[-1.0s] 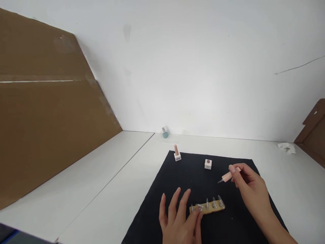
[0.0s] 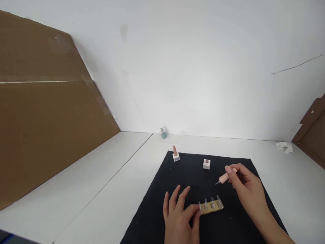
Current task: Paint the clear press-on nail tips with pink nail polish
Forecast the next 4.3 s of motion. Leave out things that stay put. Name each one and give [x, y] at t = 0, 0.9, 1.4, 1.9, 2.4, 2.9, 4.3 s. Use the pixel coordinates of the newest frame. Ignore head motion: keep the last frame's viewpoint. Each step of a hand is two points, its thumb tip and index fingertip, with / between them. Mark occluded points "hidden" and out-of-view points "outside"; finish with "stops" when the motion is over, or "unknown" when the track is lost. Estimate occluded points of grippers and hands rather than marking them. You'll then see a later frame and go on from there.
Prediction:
left hand: [190, 207]/[199, 212] [189, 207]/[199, 209] [189, 207]/[197, 214] [190, 213]/[196, 201] [206, 206]/[214, 214] [207, 205]/[215, 206] [206, 200]/[212, 204]

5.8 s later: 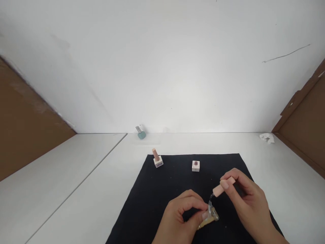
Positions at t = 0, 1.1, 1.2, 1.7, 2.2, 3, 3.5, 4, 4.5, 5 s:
pink nail polish brush cap: [223, 187] [230, 179] [233, 181] [218, 207] [214, 207] [213, 209] [214, 209] [212, 210] [236, 182] [223, 192]
clear nail tip on stand: [210, 207] [207, 203] [203, 201] [204, 202] [205, 205] [205, 207] [206, 207] [204, 209] [198, 196] [202, 198]
left hand: [204, 212]/[211, 216] [202, 208]/[206, 212] [201, 204]/[202, 207] [205, 205]/[203, 208] [204, 206]/[204, 210] [207, 209]/[206, 214] [207, 207]/[209, 214] [204, 209]/[208, 220] [196, 199]/[198, 205] [199, 199]/[202, 206]
right hand: [222, 178]/[223, 189] [229, 173]/[228, 181] [233, 175]/[230, 179] [216, 212]/[208, 193] [210, 214]/[204, 194] [209, 214]/[204, 201] [209, 214]/[205, 201] [207, 215]/[203, 204] [233, 176]/[229, 173] [224, 181]/[219, 185]

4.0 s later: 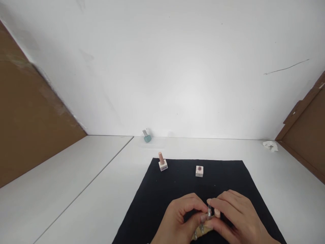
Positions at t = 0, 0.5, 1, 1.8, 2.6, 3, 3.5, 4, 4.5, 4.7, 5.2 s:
pink nail polish brush cap: [217, 213] [239, 186] [227, 196] [226, 199] [226, 193] [231, 186] [232, 191] [229, 190] [227, 201] [230, 191] [226, 201]
clear nail tip on stand: [209, 211] [203, 200] [206, 202] [212, 211] [213, 213] [214, 213] [210, 205] [208, 205] [211, 207] [212, 210] [213, 212]
left hand: [208, 213]/[213, 223] [201, 202]/[202, 208] [203, 203]/[206, 210] [207, 213]/[212, 220] [208, 214]/[214, 222] [209, 215]/[215, 224] [208, 210]/[209, 214] [208, 209]/[208, 214] [207, 210]/[209, 216] [207, 213]/[210, 218] [208, 215]/[213, 222]
right hand: [212, 217]/[208, 206] [237, 181]/[232, 177] [228, 185]/[224, 190] [225, 188]/[227, 194] [222, 187]/[228, 198] [226, 180]/[231, 193] [229, 181]/[231, 191] [224, 184]/[229, 197] [221, 188]/[230, 203] [223, 185]/[230, 200] [222, 188]/[230, 202]

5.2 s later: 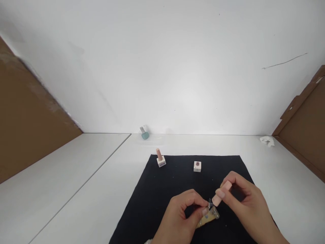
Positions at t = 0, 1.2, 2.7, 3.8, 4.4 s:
pink nail polish brush cap: [221, 194] [228, 185] [242, 174] stops
clear nail tip on stand: [210, 205] [212, 210] [219, 237] [210, 211] [209, 210]
left hand: [205, 208]/[209, 214] [212, 214]/[212, 218] [218, 233]/[217, 239] [196, 212]/[206, 218] [196, 212]/[205, 219]
right hand: [218, 182]/[226, 194] [223, 175]/[230, 190] [241, 165]/[243, 177] stops

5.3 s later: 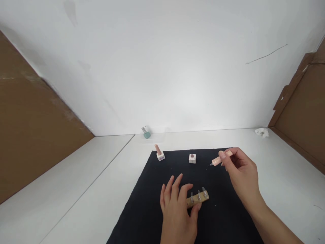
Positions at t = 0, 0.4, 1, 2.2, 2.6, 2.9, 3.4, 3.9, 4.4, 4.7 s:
pink nail polish brush cap: [221, 158] [219, 159] [219, 159] [218, 160] [216, 161] [215, 161] [217, 160] [219, 162] [216, 161] [215, 162]
left hand: [187, 202]/[192, 189] [183, 211]/[189, 184] [184, 202]/[190, 181] [186, 199]/[190, 178] [187, 203]/[189, 180] [185, 206]/[187, 181] [163, 226]/[161, 196] unknown
right hand: [218, 151]/[223, 161] [217, 152]/[221, 162] [216, 152]/[221, 163] [215, 152]/[220, 163] [213, 153]/[218, 163] [212, 154]/[218, 164] [214, 154]/[218, 164] [216, 155]/[222, 164] [214, 154]/[218, 164] [213, 155]/[217, 164]

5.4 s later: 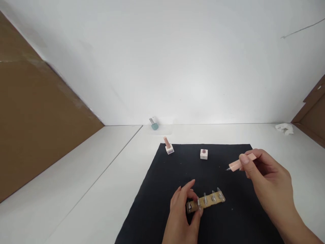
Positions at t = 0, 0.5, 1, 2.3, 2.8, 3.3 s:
pink nail polish brush cap: [242, 162] [240, 163] [241, 163] [240, 163] [241, 161] [233, 188]
clear nail tip on stand: [198, 202] [200, 203] [200, 203] [200, 202] [184, 191] [184, 219]
left hand: [193, 207]/[194, 182] [190, 204]/[196, 181] [190, 205]/[195, 180] [193, 201]/[194, 180] [186, 193]/[180, 173] [186, 210]/[180, 194]
right hand: [238, 154]/[242, 166] [238, 154]/[241, 167] [238, 154]/[242, 166] [237, 153]/[242, 166] [238, 151]/[242, 166] [222, 173]/[236, 191]

